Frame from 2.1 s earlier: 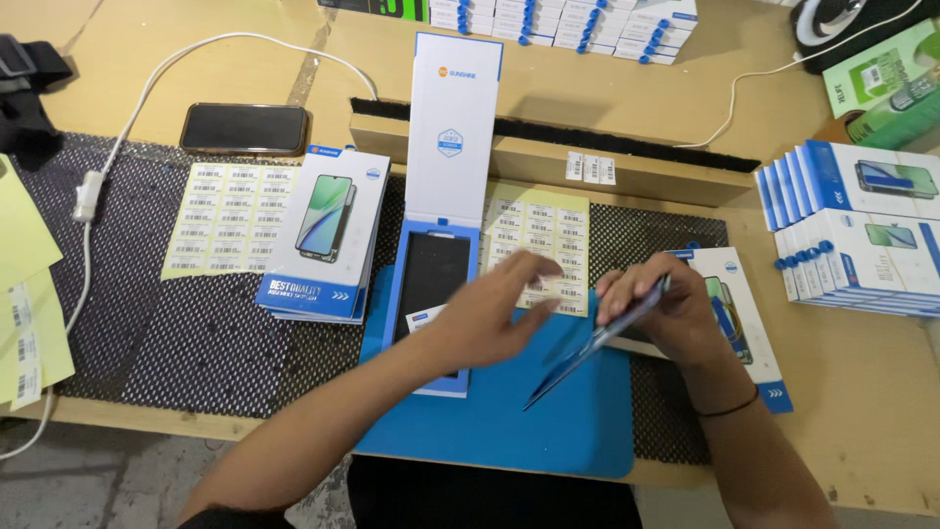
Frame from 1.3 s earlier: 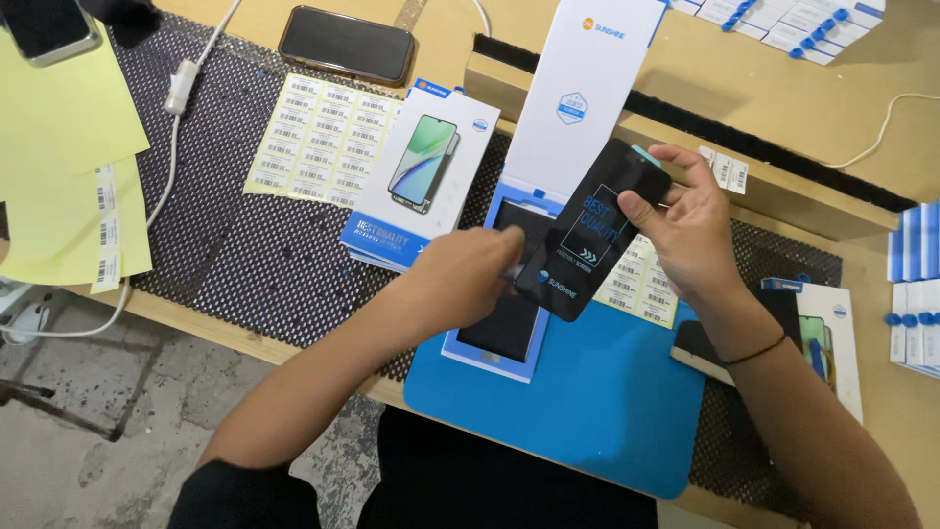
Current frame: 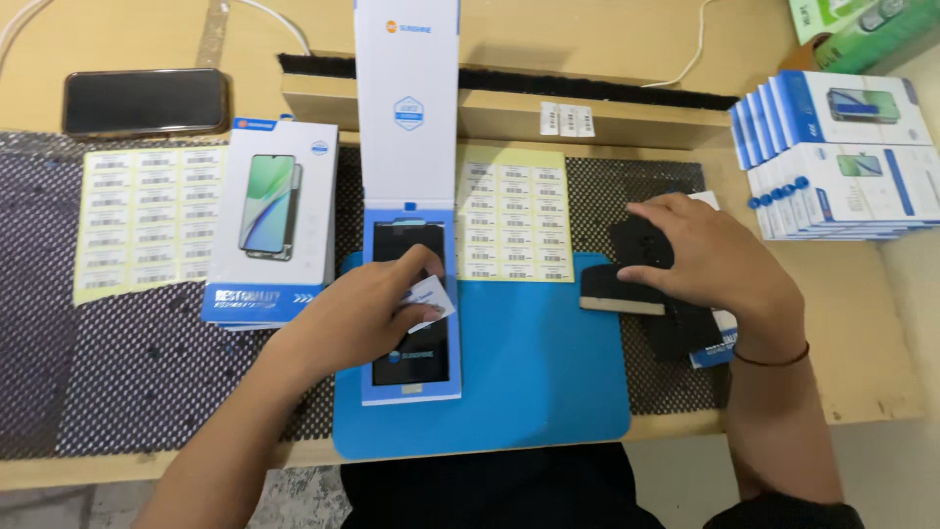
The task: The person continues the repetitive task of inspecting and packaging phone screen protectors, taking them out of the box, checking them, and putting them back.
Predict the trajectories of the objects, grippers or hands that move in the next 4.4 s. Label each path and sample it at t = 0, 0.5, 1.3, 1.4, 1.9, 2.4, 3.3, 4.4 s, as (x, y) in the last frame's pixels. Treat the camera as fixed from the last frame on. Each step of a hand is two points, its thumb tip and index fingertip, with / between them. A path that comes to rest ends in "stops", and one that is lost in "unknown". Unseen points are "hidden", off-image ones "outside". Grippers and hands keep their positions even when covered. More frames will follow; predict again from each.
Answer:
blue and white screen box: (410, 272) (410, 272) (410, 272) (410, 272) (407, 272) (398, 319) (630, 243) (742, 262)
small white card: (426, 303) (418, 256) (385, 311) (398, 309) (408, 302) hidden hidden hidden
black foam sheet: (664, 291) (704, 250) (398, 312) (400, 312) (405, 309) hidden hidden hidden
left hand: (434, 313)/(436, 281) (423, 264)/(417, 229) (396, 319)/(404, 281) (404, 318)/(414, 278) (400, 301)/(408, 274) (334, 206)/(336, 186) (416, 298)/(498, 281) (446, 286)/(502, 273)
right hand: (622, 275)/(629, 205) (686, 206)/(692, 176) (403, 259)/(406, 223) (408, 258)/(409, 227) (446, 193)/(461, 135) (489, 210)/(466, 215) (591, 285)/(664, 170) (693, 250)/(786, 218)

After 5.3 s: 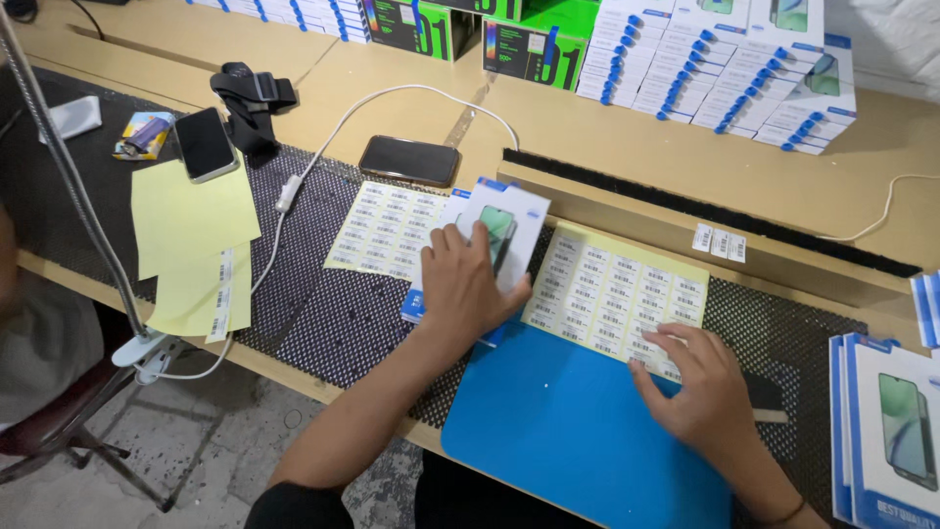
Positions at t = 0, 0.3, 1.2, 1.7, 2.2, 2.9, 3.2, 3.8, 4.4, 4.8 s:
blue and white screen box: (486, 253) (616, 337) (598, 358) (597, 365) (602, 338) (584, 332) stops
black foam sheet: hidden hidden hidden (601, 362) (601, 362) (715, 353) (733, 355) stops
black phone screen with printed film: hidden hidden hidden hidden hidden (575, 357) (575, 357) (581, 348) (674, 270) (705, 347)
clear printed protective film: hidden hidden hidden hidden hidden hidden hidden hidden (674, 270) (705, 347)
left hand: (526, 276)/(477, 235) (662, 368)/(596, 302) (577, 345)/(577, 328) (578, 236)/(571, 253) (591, 273)/(590, 236) (560, 254)/(570, 228) (574, 263)/(568, 244) (584, 452)/(564, 418) (609, 282)/(594, 297) (681, 419)/(691, 370)
right hand: (634, 369)/(647, 336) (659, 350)/(670, 319) (584, 451)/(586, 408) (657, 372)/(640, 348) (618, 325)/(621, 297) (736, 287)/(730, 287) (606, 330)/(607, 297) (583, 304)/(603, 296) (749, 254)/(757, 231) (769, 300)/(776, 291)

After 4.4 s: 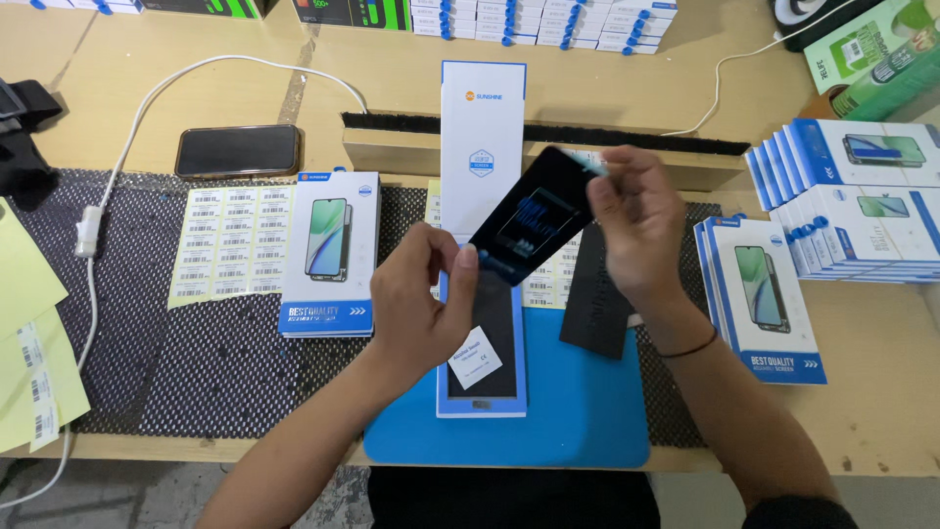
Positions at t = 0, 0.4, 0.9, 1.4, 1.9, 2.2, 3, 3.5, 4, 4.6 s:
black phone screen with printed film: (535, 216) (585, 280) (526, 235) (500, 186) (518, 190) (528, 196) (540, 209) (539, 211) (527, 199) (536, 203)
clear printed protective film: (535, 216) (585, 280) (527, 278) (593, 273) (600, 285) (602, 288) (597, 294) (596, 296) (598, 286) (599, 296)
left hand: (470, 250)/(463, 269) (580, 357)/(578, 306) (539, 304)/(525, 261) (518, 283)/(493, 223) (524, 295)/(506, 223) (531, 299)/(516, 226) (535, 307)/(530, 244) (537, 312)/(528, 254) (532, 305)/(515, 237) (530, 308)/(519, 247)
right hand: (600, 179)/(602, 154) (629, 218)/(633, 207) (548, 328)/(543, 339) (673, 269)/(671, 263) (691, 271)/(682, 274) (682, 280)/(676, 278) stops

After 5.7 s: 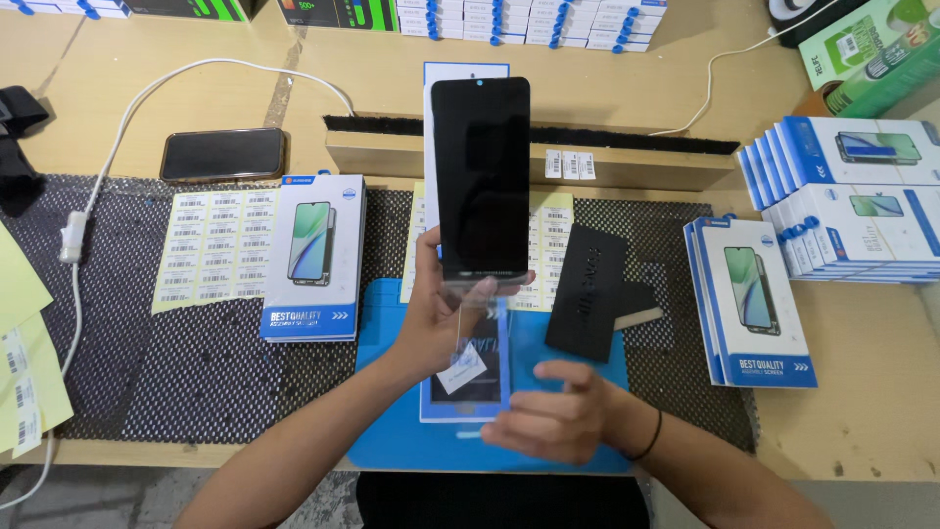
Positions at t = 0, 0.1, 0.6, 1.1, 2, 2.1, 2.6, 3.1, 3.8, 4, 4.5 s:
black phone screen with printed film: (483, 179) (498, 188) (531, 270) (524, 270) (551, 311) (553, 317) (532, 327) (523, 331) (536, 247) (538, 243) (543, 236)
clear printed protective film: (477, 356) (506, 330) (538, 270) (529, 273) (566, 275) (568, 280) (553, 287) (540, 296) (556, 260) (552, 256) (546, 238)
left hand: (495, 283)/(476, 243) (487, 282)/(475, 234) (459, 249)/(486, 267) (444, 237)/(469, 259) (478, 275)/(492, 306) (468, 278)/(484, 309) (459, 265)/(472, 297) (454, 258)/(458, 295) (489, 268)/(505, 265) (486, 267)/(503, 239) (496, 290)/(507, 234)
right hand: (489, 433)/(488, 433) (530, 383)/(539, 392) (644, 244)/(626, 221) (609, 272)/(604, 266) (663, 240)/(652, 249) (668, 247)/(653, 257) (649, 271)/(634, 275) (636, 286)/(622, 292) (636, 259)/(634, 256) (633, 268)/(629, 264) (629, 214)/(630, 209)

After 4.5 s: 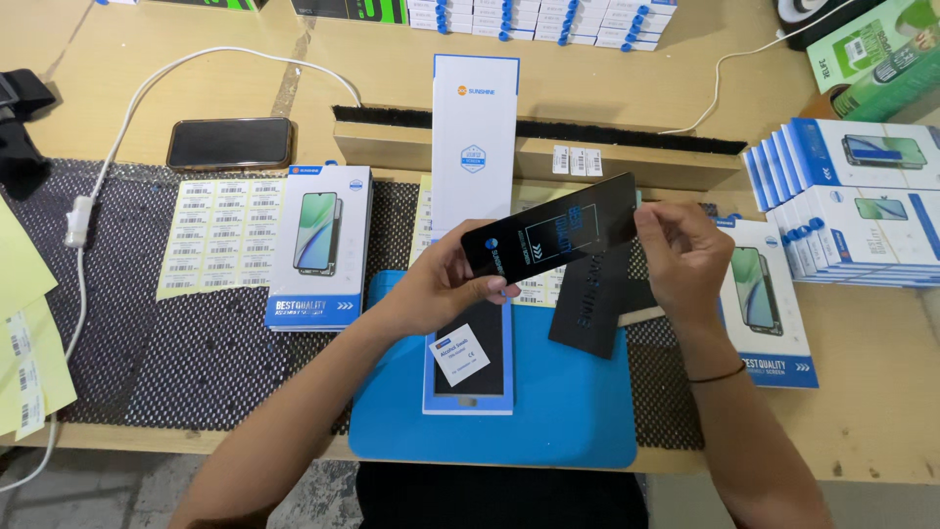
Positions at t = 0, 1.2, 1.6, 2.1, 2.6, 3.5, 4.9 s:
black phone screen with printed film: (552, 231) (555, 213) (561, 217) (545, 229) (546, 216) (541, 208) (611, 217)
clear printed protective film: (555, 232) (593, 284) (579, 300) (542, 313) (531, 302) (529, 276) (606, 217)
left hand: (504, 283)/(517, 227) (502, 293)/(502, 242) (490, 300)/(498, 256) (469, 290)/(483, 215) (469, 279)/(479, 206) (477, 281)/(485, 207) (571, 339)/(550, 249)
right hand: (638, 210)/(639, 206) (675, 250)/(691, 243) (692, 291)/(696, 270) (629, 331)/(648, 315) (634, 323)/(635, 308) (642, 289)/(637, 281) (646, 214)/(665, 168)

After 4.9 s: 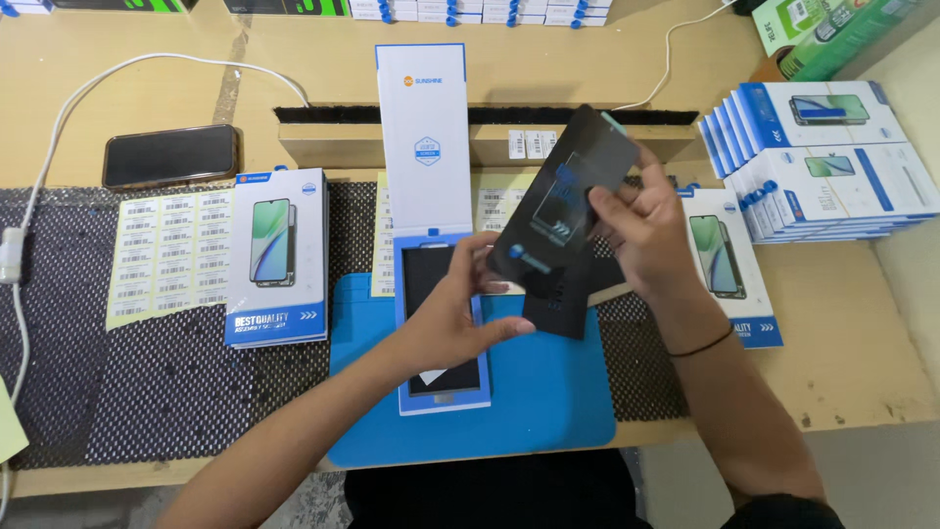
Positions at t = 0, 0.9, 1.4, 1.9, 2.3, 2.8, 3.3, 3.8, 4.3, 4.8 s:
black foam sheet: (561, 287) (553, 266) (525, 298) (525, 298) hidden hidden hidden hidden hidden hidden
black phone screen with printed film: (562, 200) (609, 225) (532, 287) (529, 295) stops
clear printed protective film: (562, 200) (607, 225) (530, 286) (529, 292) (526, 290) (530, 291) (530, 289) (529, 289) (527, 288) (520, 281)
black squeegee with felt edge: (608, 279) (608, 279) (601, 284) (595, 289) (566, 347) (560, 362) (558, 361) (543, 362) (533, 359) (520, 321)
left hand: (534, 327)/(506, 238) (535, 334)/(536, 331) (507, 360)/(507, 358) (531, 231)/(522, 222) (525, 230)/(519, 229) (526, 224)/(528, 219) (528, 220)/(530, 216) (533, 213)/(530, 213) (524, 222)/(526, 216) (512, 229)/(514, 214)
right hand: (600, 193)/(615, 145) (633, 207)/(654, 154) (547, 269)/(551, 215) (592, 303)/(587, 264) (582, 357)/(560, 348) (580, 377)/(548, 360) (568, 379)/(546, 360) (557, 371)/(535, 359) (551, 369)/(528, 356) (550, 320)/(527, 324)

